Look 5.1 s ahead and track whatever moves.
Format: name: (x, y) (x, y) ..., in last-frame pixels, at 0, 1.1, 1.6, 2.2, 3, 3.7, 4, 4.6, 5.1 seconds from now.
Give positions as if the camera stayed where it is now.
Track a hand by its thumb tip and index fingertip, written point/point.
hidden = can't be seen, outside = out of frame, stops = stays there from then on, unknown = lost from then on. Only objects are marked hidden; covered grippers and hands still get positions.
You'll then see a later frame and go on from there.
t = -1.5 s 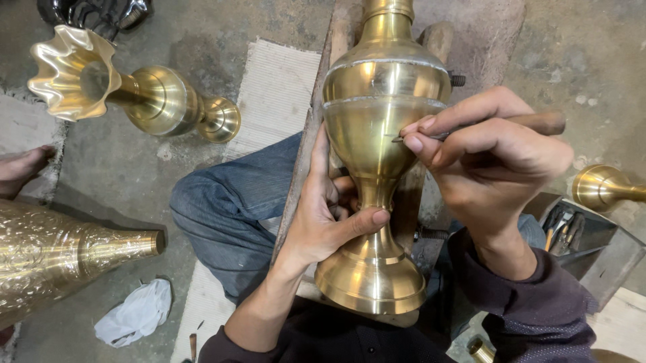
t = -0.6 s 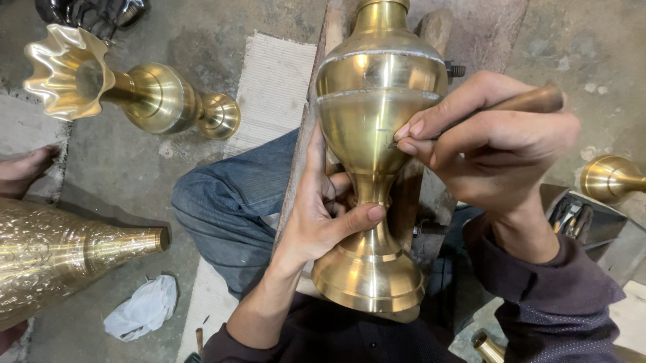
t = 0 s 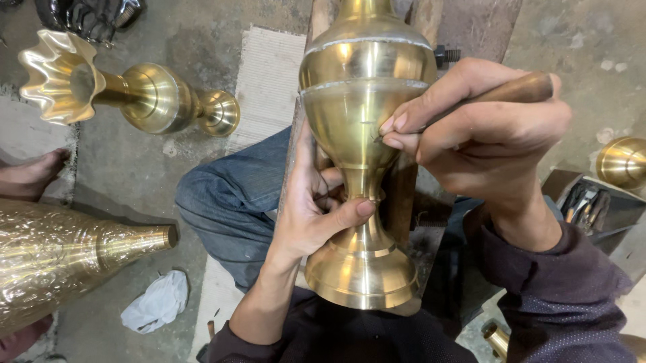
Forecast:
wooden-handled engraving tool: (470, 105) (484, 110) (477, 138) (466, 144) (463, 148) (454, 157) (448, 165) (454, 167) (507, 165)
left hand: (371, 200)/(313, 103) (375, 197)/(315, 103) (363, 202)/(320, 112) (366, 202)/(309, 110) (368, 202)/(311, 107) (366, 201)/(309, 104) (365, 201)/(309, 104) (370, 218)/(293, 111) (368, 228)/(295, 122)
right hand: (388, 128)/(417, 148) (418, 136)/(444, 156) (435, 132)/(461, 155) (425, 131)/(445, 163) (421, 131)/(445, 165) (408, 138)/(431, 176) (396, 145)/(419, 181) (411, 156)/(434, 186) (465, 161)/(496, 196)

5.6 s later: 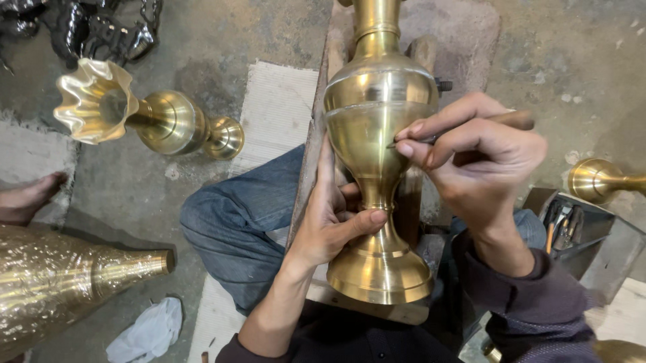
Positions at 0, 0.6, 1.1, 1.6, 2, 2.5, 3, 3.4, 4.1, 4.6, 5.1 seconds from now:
wooden-handled engraving tool: (462, 132) (463, 124) (470, 112) (478, 110) (479, 112) (481, 111) (487, 115) (474, 150) (466, 152) (465, 154) (464, 157)
left hand: (383, 213)/(329, 129) (383, 209)/(331, 128) (386, 205)/(332, 129) (392, 204)/(337, 125) (395, 202)/(338, 123) (395, 200)/(342, 125) (395, 204)/(338, 124) (385, 206)/(344, 135) (392, 203)/(348, 129) stops
right hand: (406, 138)/(424, 155) (401, 137)/(425, 150) (404, 136)/(432, 148) (412, 137)/(434, 150) (418, 140)/(439, 155) (422, 138)/(441, 155) (437, 148)/(462, 161) (442, 147)/(469, 167) (432, 142)/(452, 169) (431, 143)/(452, 169) (427, 145)/(450, 172)

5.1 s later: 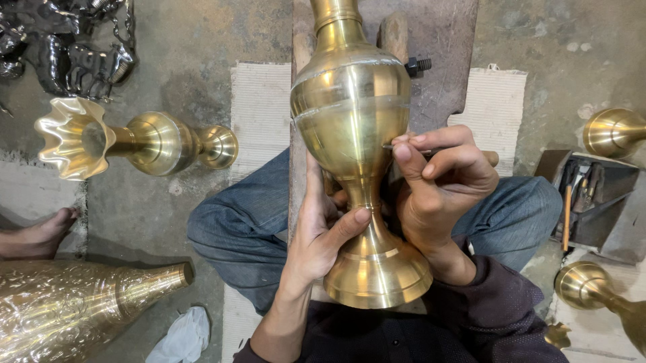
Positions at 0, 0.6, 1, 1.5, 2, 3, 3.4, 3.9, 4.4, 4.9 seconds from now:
wooden-handled engraving tool: (440, 152) (436, 161) (434, 167) (473, 155) (492, 165) (439, 128) (440, 126) (439, 123) (443, 118) (455, 111)
left hand: (369, 210)/(319, 134) (368, 211)/(313, 134) (368, 212)/(315, 135) (373, 228)/(299, 141) (378, 228)/(297, 140) (366, 220)/(300, 138) (369, 219)/(301, 137) (370, 215)/(303, 137) (371, 213)/(306, 136) (378, 209)/(310, 129)
right hand: (400, 144)/(428, 170) (390, 152)/(416, 180) (382, 158)/(404, 184) (441, 152)/(468, 173) (456, 169)/(485, 195) (384, 139)/(410, 155) (379, 135)/(407, 150) (375, 138)/(407, 151) (379, 138)/(410, 151) (388, 137)/(424, 155)

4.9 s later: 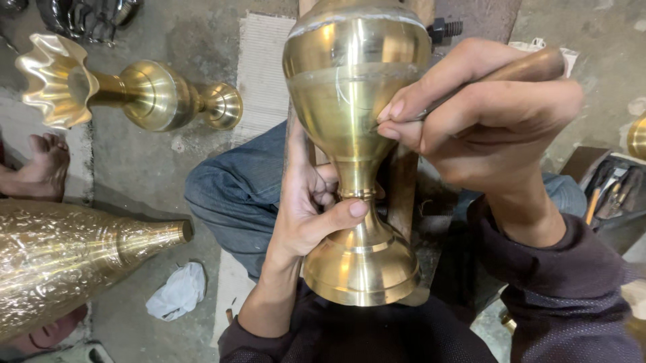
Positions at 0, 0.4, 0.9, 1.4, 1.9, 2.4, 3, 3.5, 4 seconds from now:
wooden-handled engraving tool: (472, 92) (482, 91) (487, 92) (488, 99) (486, 132) (462, 131) (461, 133) (458, 134) (455, 141)
left hand: (365, 201)/(301, 97) (368, 198)/(308, 101) (368, 200)/(310, 105) (367, 200)/(313, 104) (365, 208)/(311, 100) (357, 202)/(314, 105) (361, 201)/(316, 102) (362, 201)/(316, 102) (362, 201)/(312, 104)
right hand: (383, 117)/(424, 144) (391, 123)/(430, 138) (398, 124)/(433, 141) (408, 134)/(443, 145) (437, 128)/(469, 160) (421, 120)/(444, 156) (414, 117)/(434, 158) (416, 120)/(436, 158) (408, 126)/(435, 164)

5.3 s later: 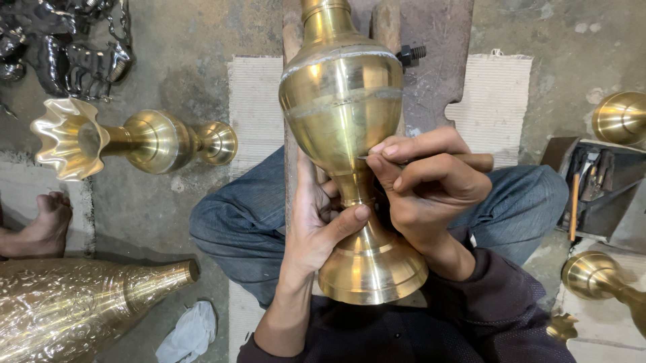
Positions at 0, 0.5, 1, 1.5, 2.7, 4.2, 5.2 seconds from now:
plain brass vase with ruffled rim: (342, 120) (346, 120) (345, 123) (342, 127) (337, 126) (341, 143) (346, 218)
wooden-handled engraving tool: (429, 160) (509, 163) (511, 187) (492, 186) (413, 119) (550, 289) (550, 294)
left hand: (368, 206)/(312, 126) (368, 216)/(296, 132) (359, 218)/(321, 138) (358, 214)/(290, 133) (352, 213)/(291, 132) (363, 242)/(303, 145) (375, 297)/(278, 220)
right hand: (371, 154)/(397, 179) (475, 159)/(503, 184) (481, 185)/(506, 209) (462, 189)/(488, 210) (356, 126)/(392, 149) (523, 272)/(533, 262) (530, 288)/(541, 287)

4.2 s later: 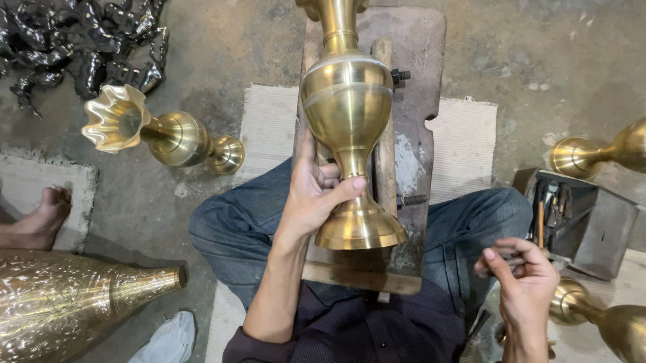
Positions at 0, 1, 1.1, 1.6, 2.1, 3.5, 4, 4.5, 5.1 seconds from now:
plain brass vase with ruffled rim: (347, 111) (347, 171) (347, 172) (346, 174) (348, 173) (353, 207) (349, 187) (349, 188) (353, 194)
wooden-handled engraving tool: (513, 263) (518, 285) (520, 288) (509, 278) (482, 291) (411, 58) (432, 94) (522, 267) hidden
left hand: (360, 182)/(317, 119) (366, 242)/(291, 175) (371, 241)/(290, 175) (363, 242)/(294, 172) (340, 205)/(295, 149) (347, 266)/(347, 263) (342, 277)/(360, 255) (365, 289)/(352, 236) (364, 252)/(315, 214)
right hand: (490, 251)/(498, 241) (501, 279)/(511, 281) (504, 283)/(515, 288) (495, 274)/(501, 270) (457, 287)/(459, 277) (375, 76)/(373, 57) (404, 95)/(403, 70) (503, 255)/(511, 264) (489, 288)/(489, 273)

